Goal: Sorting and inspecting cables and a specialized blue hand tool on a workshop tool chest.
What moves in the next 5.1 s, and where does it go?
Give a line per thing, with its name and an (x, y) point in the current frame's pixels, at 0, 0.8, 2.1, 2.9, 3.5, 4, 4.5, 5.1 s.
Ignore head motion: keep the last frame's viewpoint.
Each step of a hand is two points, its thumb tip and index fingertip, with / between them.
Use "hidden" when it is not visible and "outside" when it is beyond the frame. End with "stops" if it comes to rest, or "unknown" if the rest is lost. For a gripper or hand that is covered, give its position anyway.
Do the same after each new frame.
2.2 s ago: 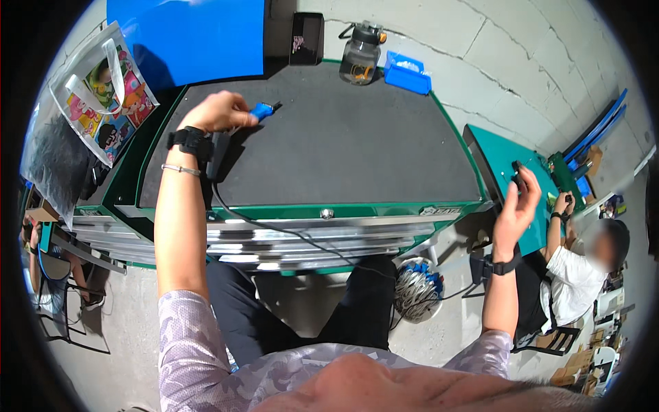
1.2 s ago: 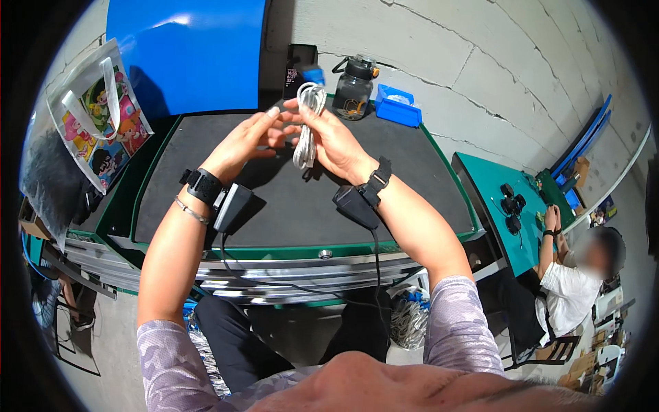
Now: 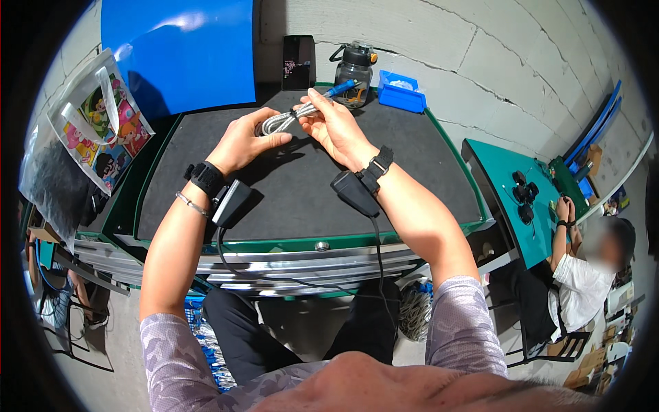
coiled grey cable with blue connector: (297, 113) (296, 109) (299, 129) (303, 136) (294, 124) (298, 125) (299, 127) (301, 130)
left hand: (287, 139)/(278, 120) (274, 118)/(284, 129) (293, 178)/(289, 165) (294, 153)/(288, 170) (289, 144)/(282, 153) (291, 156)/(283, 155) (293, 156)/(285, 158) (294, 162)/(286, 165)
right hand: (314, 91)/(303, 100) (316, 90)/(302, 85) (325, 80)/(319, 91) (326, 81)/(328, 78) (354, 74)/(344, 81) (358, 72)/(342, 69) (358, 70)/(345, 65) (357, 72)/(339, 65)

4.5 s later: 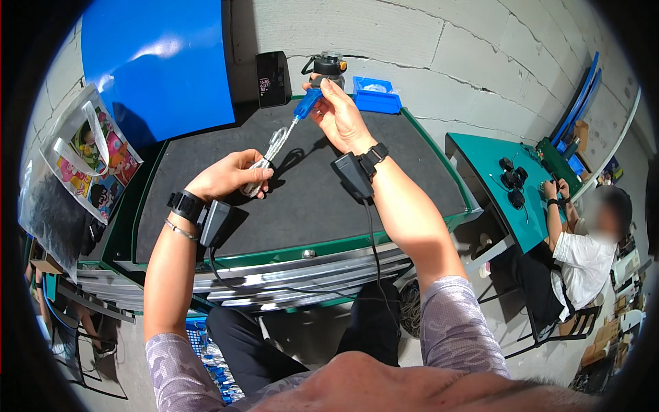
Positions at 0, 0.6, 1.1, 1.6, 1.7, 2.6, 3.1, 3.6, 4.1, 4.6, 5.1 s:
coiled grey cable with blue connector: (276, 142) (278, 145) (283, 145) (283, 141) (281, 136) (280, 138) (281, 126) (283, 135) (284, 139) (300, 157) (279, 152)
left hand: (272, 170)/(266, 173) (274, 176)/(268, 180) (273, 194)/(273, 180) (272, 191)/(272, 175) (272, 177)/(270, 162) (250, 134)/(260, 139) (271, 160)/(281, 150) (270, 161)/(282, 160) (273, 176)/(266, 172) (273, 171)/(274, 179) (275, 181)/(286, 165)
right hand: (327, 81)/(315, 77) (326, 82)/(309, 78) (328, 82)/(309, 77) (327, 80)/(299, 91) (311, 88)/(290, 104) (287, 112)/(267, 119) (299, 102)/(281, 106) (296, 105)/(276, 114) (310, 92)/(295, 104) (310, 90)/(282, 110) (294, 104)/(274, 111)

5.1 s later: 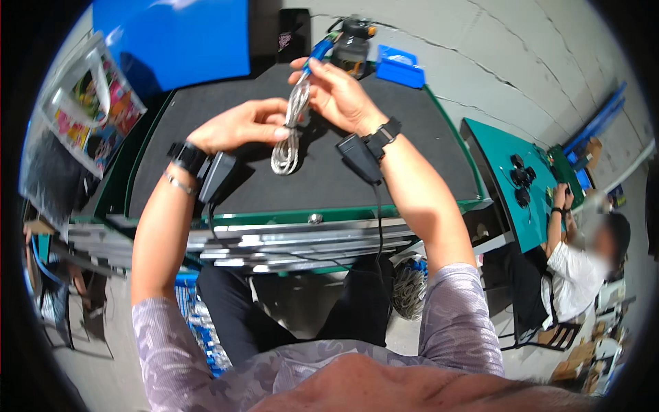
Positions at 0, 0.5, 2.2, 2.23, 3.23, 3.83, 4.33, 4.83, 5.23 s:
coiled grey cable with blue connector: (295, 108) (133, 202) hidden hidden hidden hidden hidden hidden hidden
coiled grey cable with blue connector: hidden hidden hidden hidden (506, 146) (284, 76) (290, 92) (287, 95) (289, 107)
left hand: (288, 138)/(301, 122) (102, 203)/(108, 169) (226, 277)/(230, 271) (231, 277)/(235, 272) (305, 86)/(311, 89) (272, 58)/(291, 61) (277, 68)/(284, 65) (274, 61)/(289, 69) (286, 72)/(288, 97)
right hand: (317, 60)/(295, 65) (306, 84)/(297, 85) (409, 290)/(412, 293) (407, 288)/(411, 292) (489, 180)/(485, 160) (278, 88)/(267, 91) (292, 81)/(278, 89) (285, 89)/(275, 97) (284, 96)/(280, 114)

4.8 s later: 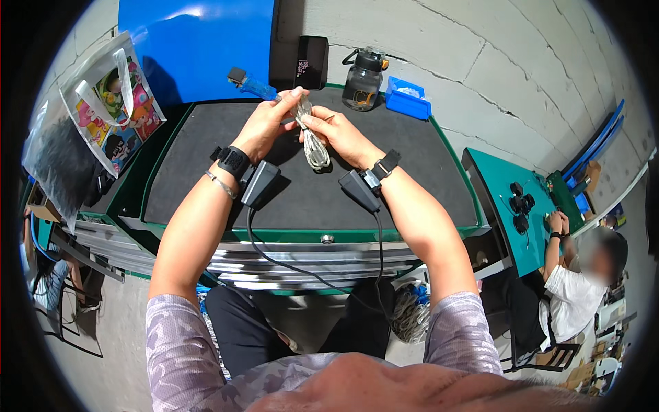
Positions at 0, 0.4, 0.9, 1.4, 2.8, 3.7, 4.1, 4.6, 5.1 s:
coiled grey cable with blue connector: (306, 122) (307, 133) (312, 120) (309, 126) (304, 108) (296, 95) (300, 98) (299, 109) (300, 101)
left hand: (296, 89)/(309, 97) (307, 100)/(306, 123) (291, 86)/(305, 106) (296, 92)/(311, 112) (290, 85)/(310, 96) (300, 89)/(306, 81) (293, 102)/(297, 87) (284, 111)/(295, 96) (299, 114)/(303, 96)
right hand: (305, 116)/(295, 123) (303, 122)/(298, 139) (312, 110)/(304, 130) (306, 122)/(303, 142) (304, 133)/(307, 115) (301, 131)/(305, 102) (337, 88)/(306, 123) (326, 97)/(302, 122) (316, 108)/(323, 83)

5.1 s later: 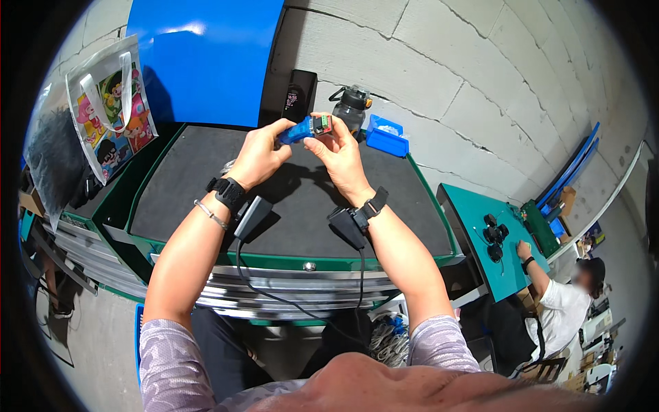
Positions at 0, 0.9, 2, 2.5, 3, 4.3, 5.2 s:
coiled grey cable with blue connector: (291, 134) (298, 141) (299, 141) (298, 141) (296, 144) (300, 140) (306, 155)
left hand: (289, 146)/(293, 130) (312, 148)/(304, 151) (309, 154)/(304, 145) (311, 154)/(304, 140) (306, 157)/(300, 140) (305, 150)/(298, 145) (308, 163)/(305, 170)
right hand: (306, 142)/(313, 118) (323, 129)/(316, 123) (329, 137)/(317, 120) (328, 138)/(316, 121) (321, 141)/(312, 126) (337, 127)/(319, 126) (362, 122)/(339, 126)

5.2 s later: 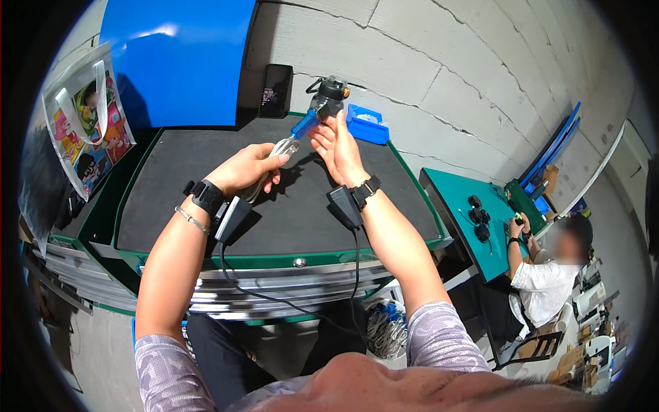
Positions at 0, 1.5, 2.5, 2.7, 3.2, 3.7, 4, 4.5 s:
coiled grey cable with blue connector: (285, 149) (197, 117) (198, 405) (197, 402) hidden hidden hidden hidden
left hand: (289, 158)/(286, 165) (198, 114)/(213, 110) (188, 411)/(198, 411) (210, 409)/(215, 408) (170, 365)/(176, 367) (152, 297)/(153, 286) (168, 296)/(170, 285) (186, 275)/(191, 266)
right hand: (341, 112)/(317, 118) (332, 119)/(317, 127) (335, 120)/(324, 127) (336, 119)/(326, 124) (385, 130)/(377, 121) (421, 339)/(420, 341) (382, 332)/(384, 330) (377, 321)/(378, 324)

